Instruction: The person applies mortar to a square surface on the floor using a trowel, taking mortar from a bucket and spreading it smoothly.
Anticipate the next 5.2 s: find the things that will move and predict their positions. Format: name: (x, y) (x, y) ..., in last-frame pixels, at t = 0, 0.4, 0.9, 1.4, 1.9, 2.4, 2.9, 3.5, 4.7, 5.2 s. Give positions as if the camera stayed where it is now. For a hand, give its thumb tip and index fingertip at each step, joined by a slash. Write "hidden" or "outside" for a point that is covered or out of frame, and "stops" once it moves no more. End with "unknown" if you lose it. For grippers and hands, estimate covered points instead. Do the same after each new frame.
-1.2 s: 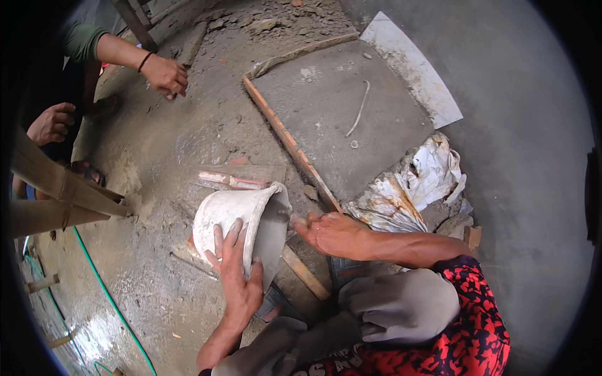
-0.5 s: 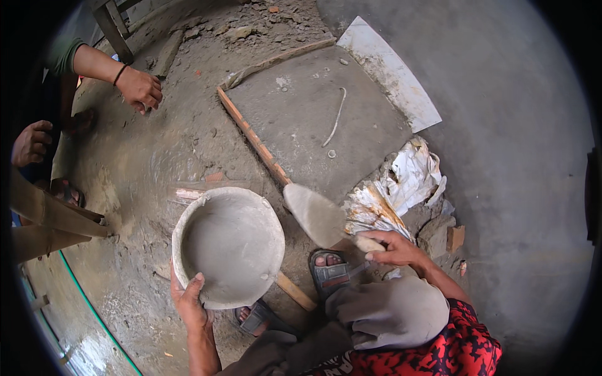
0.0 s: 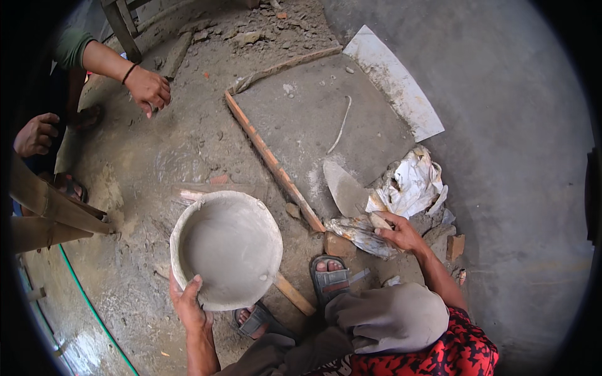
white plastic bucket: (227, 250) (225, 250) (227, 250) (225, 254) (229, 255) (229, 255) (219, 252) (253, 255) (231, 258) (228, 259)
metal trowel with wooden handle: (354, 198) (347, 170) (382, 181) (402, 161) (402, 136) (395, 109) (254, 221) (259, 261) (388, 98) (383, 127)
left hand: (199, 279)/(181, 254) (197, 280)/(180, 257) (201, 280)/(181, 256) (199, 283)/(179, 259) (204, 286)/(183, 258) (204, 290)/(181, 260) (227, 278)/(206, 241) (225, 284)/(206, 245) (203, 293)/(184, 268) (203, 294)/(183, 266)
right hand: (378, 232)/(375, 215) (374, 207)/(371, 190) (398, 216)/(397, 202) (413, 190)/(412, 181) (416, 159)/(418, 144) (409, 137)/(410, 126) (300, 253)/(284, 231) (311, 277)/(294, 262) (397, 114)/(394, 111) (398, 157)/(396, 145)

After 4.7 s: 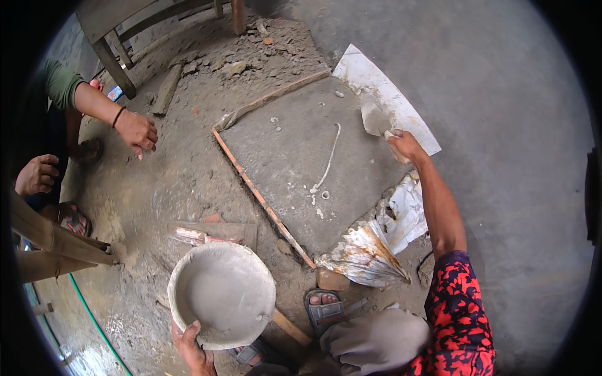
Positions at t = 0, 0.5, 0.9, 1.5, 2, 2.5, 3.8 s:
white plastic bucket: (222, 295) (219, 296) (220, 296) (214, 299) (213, 299) (206, 302) (141, 270)
metal trowel with wooden handle: (379, 122) (374, 155) (374, 127) (346, 157) (362, 128) (348, 136) (146, 267)
left hand: (196, 327)/(180, 303) (196, 328)/(179, 301) (197, 329)/(179, 303) (191, 331)/(175, 306) (190, 332)/(175, 307) (188, 335)/(172, 310) (134, 302)/(123, 288)
right hand: (389, 139)/(387, 135) (390, 186)/(389, 173) (385, 173)/(390, 153) (375, 192)/(374, 172) (377, 163)/(379, 144) (368, 166)/(368, 148) (179, 280)/(174, 259)

